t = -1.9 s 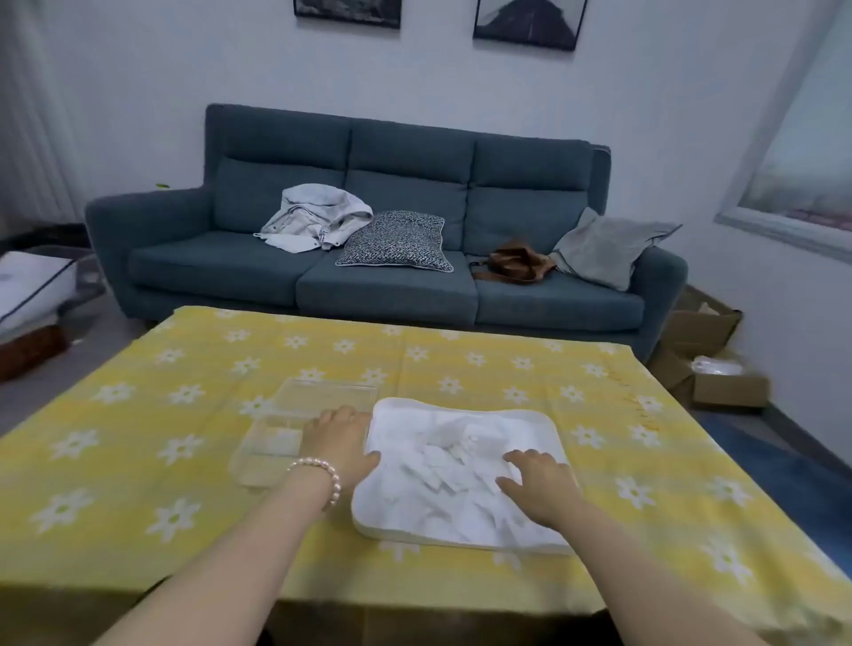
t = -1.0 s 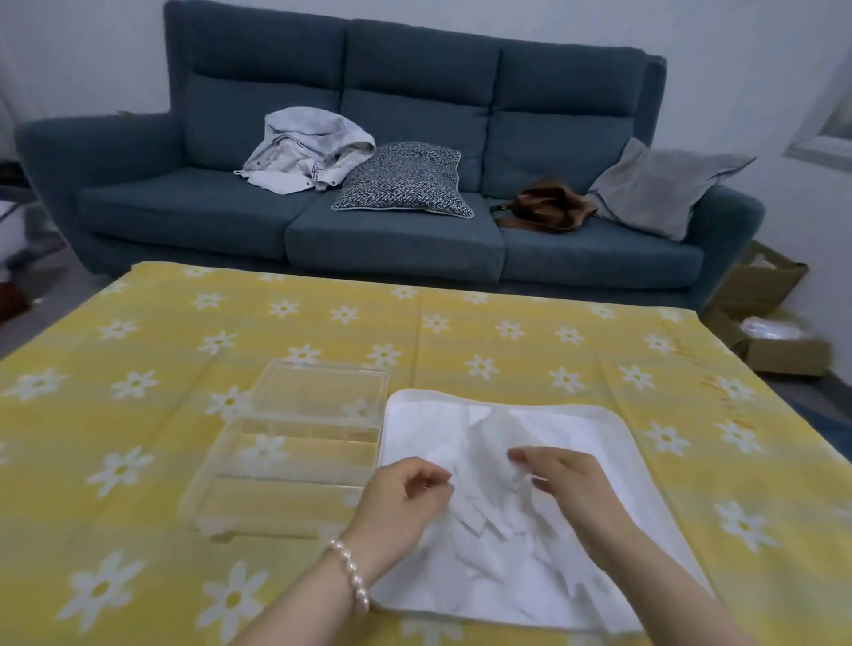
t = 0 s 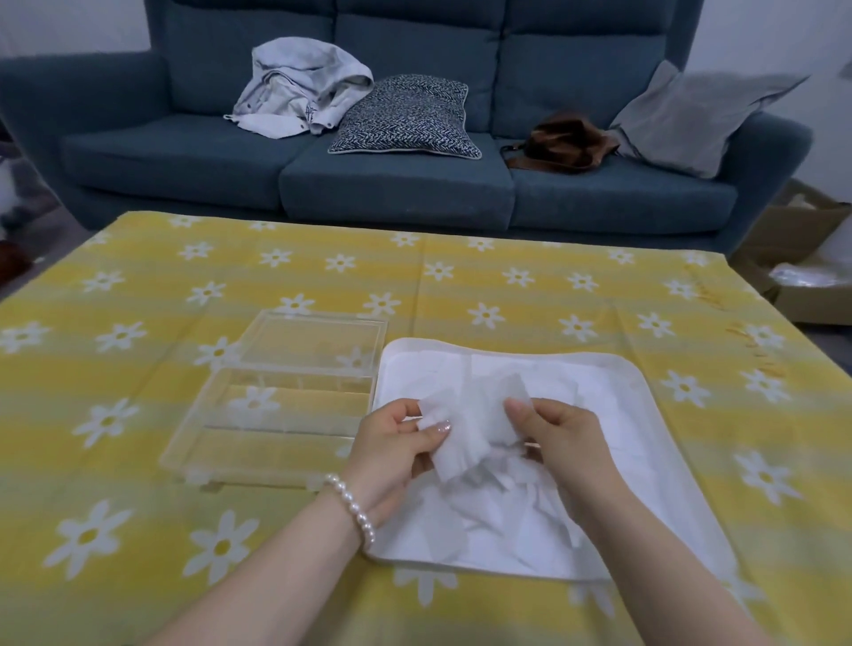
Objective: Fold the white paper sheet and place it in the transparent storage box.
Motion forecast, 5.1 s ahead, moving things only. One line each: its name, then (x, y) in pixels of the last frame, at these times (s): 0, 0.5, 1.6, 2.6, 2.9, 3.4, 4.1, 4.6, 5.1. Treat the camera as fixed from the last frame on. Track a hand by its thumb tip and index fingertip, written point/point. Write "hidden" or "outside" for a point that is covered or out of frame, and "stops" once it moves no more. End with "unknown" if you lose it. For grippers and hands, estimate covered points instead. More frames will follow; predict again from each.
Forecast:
stack of white paper sheets: (459, 429) (431, 427) (453, 421) (437, 453) (408, 429) (415, 449) (439, 456) (448, 468) (392, 431)
left hand: (449, 430)/(446, 416) (422, 414)/(418, 413) (432, 404)/(439, 402) (450, 405)/(471, 415) (426, 400)/(435, 398) (428, 392)/(443, 410) (424, 383)/(469, 414) (417, 391)/(499, 425) (385, 370)/(408, 397)
right hand: (505, 402)/(494, 418) (526, 392)/(516, 415) (459, 423)/(466, 420) (442, 430)/(440, 426) (468, 529)/(472, 481) (493, 417)/(496, 407) (464, 411)/(479, 433) (427, 506)/(434, 402) (478, 457)/(478, 456)

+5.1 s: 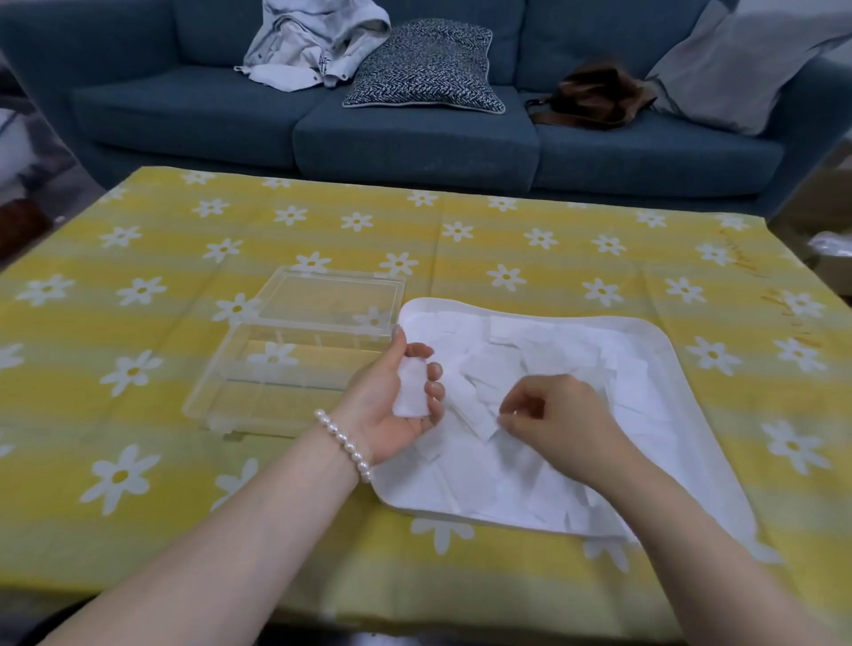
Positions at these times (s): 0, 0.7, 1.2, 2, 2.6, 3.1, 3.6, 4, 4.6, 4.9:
stack of white paper sheets: (411, 388) (419, 392) (454, 410) (397, 385) (422, 395) (432, 396) (452, 418) (457, 428) (411, 395) (396, 388)
left hand: (405, 327)/(428, 354) (432, 338)/(453, 357) (412, 341)/(498, 384) (415, 353)/(426, 346) (416, 323)/(455, 350) (404, 316)/(461, 352) (416, 328)/(504, 376) (466, 341)/(523, 380) (423, 339)/(432, 357) (408, 351)/(423, 352)
right hand: (498, 416)/(498, 415) (501, 413)/(515, 433) (472, 401)/(476, 409) (467, 449)/(482, 431) (483, 378)/(476, 389) (453, 390)/(505, 429) (436, 461)/(448, 359) (439, 461)/(435, 384) (526, 353)/(522, 346) (487, 438)/(486, 431)

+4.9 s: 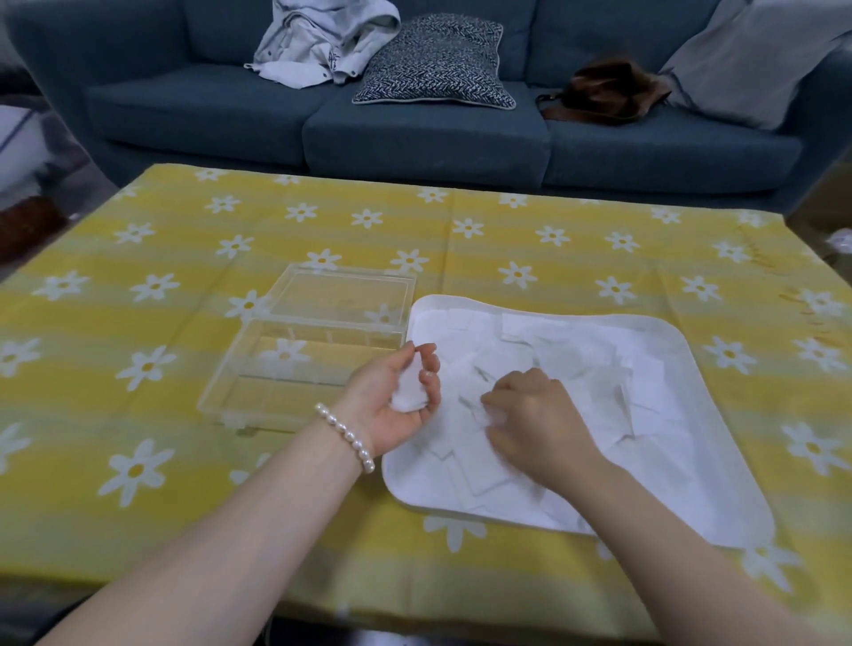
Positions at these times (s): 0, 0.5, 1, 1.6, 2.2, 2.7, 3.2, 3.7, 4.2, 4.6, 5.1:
stack of white paper sheets: (409, 385) (422, 391) (443, 391) (459, 416) (394, 369) (391, 373) (396, 380) (443, 419) (434, 397) (448, 403) (439, 395)
left hand: (420, 348)/(436, 349) (419, 332)/(446, 357) (429, 321)/(467, 350) (511, 401)/(513, 382) (420, 341)/(425, 326) (415, 347)/(415, 336) (422, 344)/(423, 344) (498, 405)/(476, 396) (414, 319)/(463, 344) (437, 339)/(476, 351) (420, 324)/(448, 341)
right hand: (500, 437)/(499, 430) (523, 361)/(514, 379) (461, 392)/(458, 423) (453, 458)/(448, 364) (458, 416)/(457, 400) (449, 444)/(438, 423) (493, 388)/(501, 356) (507, 378)/(521, 360) (492, 382)/(514, 376) (471, 398)/(489, 400) (463, 424)/(476, 404)

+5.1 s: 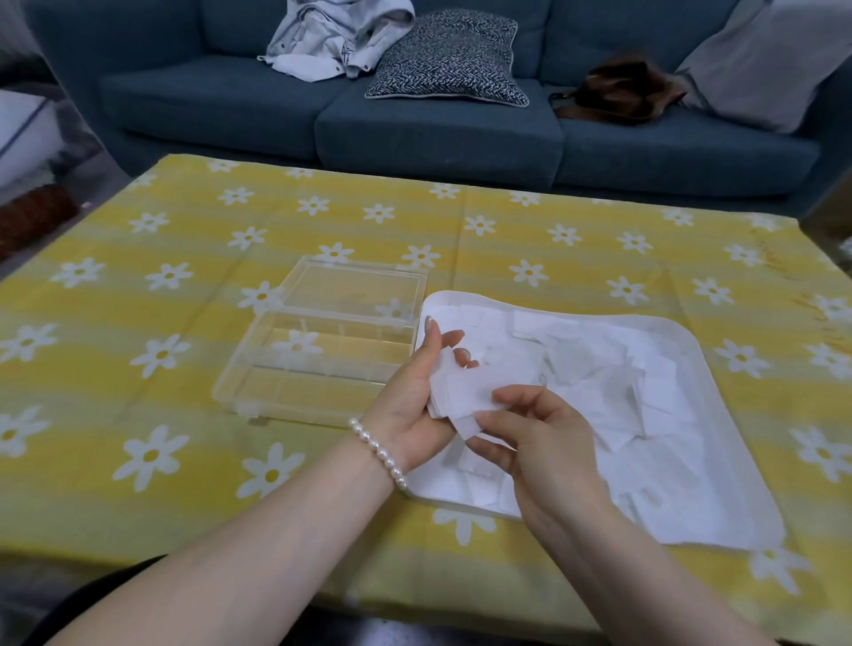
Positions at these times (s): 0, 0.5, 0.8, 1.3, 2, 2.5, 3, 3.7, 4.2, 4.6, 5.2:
stack of white paper sheets: (453, 389) (446, 380) (467, 398) (454, 392) (483, 433) (488, 429) (489, 433) (486, 425) (485, 427) (424, 363) (428, 370)
left hand: (436, 318)/(462, 336) (415, 307)/(464, 330) (434, 328)/(491, 349) (442, 316)/(484, 346) (480, 342)/(535, 394) (485, 342)/(547, 386) (503, 363)/(553, 393) (521, 433)/(533, 390) (519, 427)/(536, 408) (450, 356)/(472, 337) (449, 357)/(453, 358)
right hand: (476, 419)/(490, 399) (504, 407)/(522, 392) (483, 412)/(499, 404) (536, 369)/(547, 351) (494, 410)/(490, 389) (464, 467)/(473, 331) (466, 465)/(471, 407) (506, 410)/(498, 369) (464, 460)/(457, 360) (508, 438)/(502, 423) (496, 425)/(499, 398)

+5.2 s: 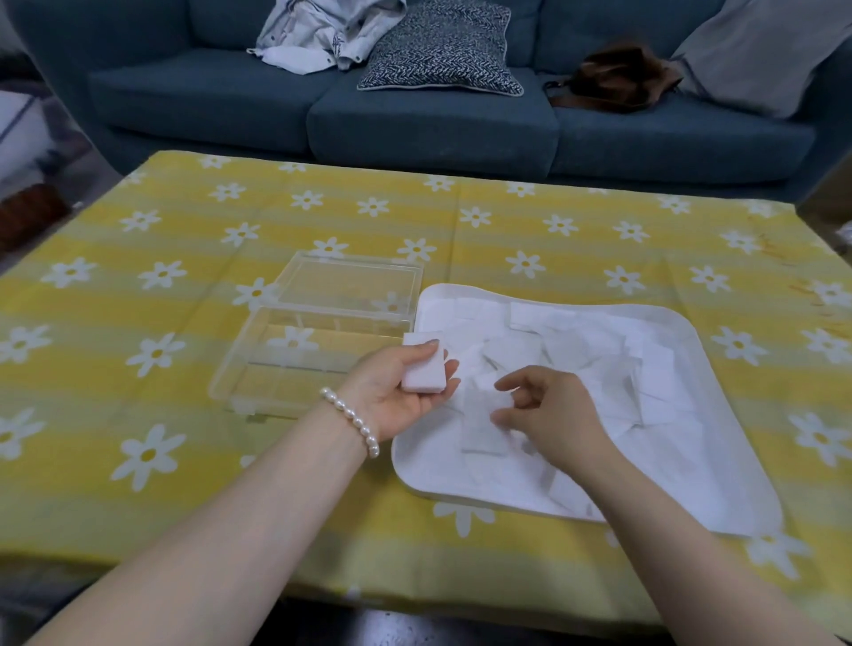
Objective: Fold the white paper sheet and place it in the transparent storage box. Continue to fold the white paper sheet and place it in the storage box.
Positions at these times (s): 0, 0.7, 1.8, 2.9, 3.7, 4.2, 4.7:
stack of white paper sheets: (423, 364) (496, 393) (385, 316) (266, 334) stops
left hand: (445, 350)/(449, 351) (493, 385)/(523, 381) (388, 315)/(367, 301) (216, 354)/(242, 325) (371, 367)/(395, 353) (492, 423)/(489, 397) (488, 445)/(486, 407)
right hand: (494, 417)/(496, 390) (508, 383)/(506, 363) (387, 332)/(408, 322) (287, 341)/(286, 339) (508, 368)/(491, 363) (568, 403)/(545, 396) (509, 423)/(512, 394)

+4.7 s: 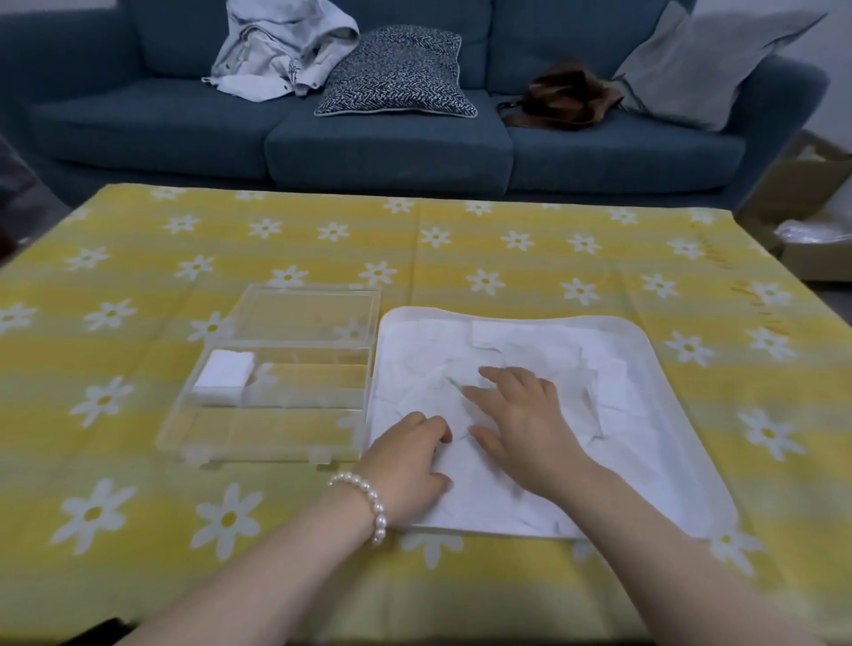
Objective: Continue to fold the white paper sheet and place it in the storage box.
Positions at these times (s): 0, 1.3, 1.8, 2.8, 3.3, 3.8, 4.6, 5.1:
left hand: (455, 469)/(452, 430) (440, 385)/(457, 380) (426, 387)/(438, 380) (436, 377)/(461, 371) (438, 378)/(463, 372) (429, 371)/(483, 380) (439, 379)/(466, 374) (394, 347)/(491, 381)
right hand: (475, 444)/(477, 413) (483, 397)/(492, 399) (513, 380)/(512, 385) (494, 367)/(515, 374) (521, 360)/(525, 360) (466, 395)/(472, 399) (530, 360)/(524, 365) (456, 404)/(461, 423)

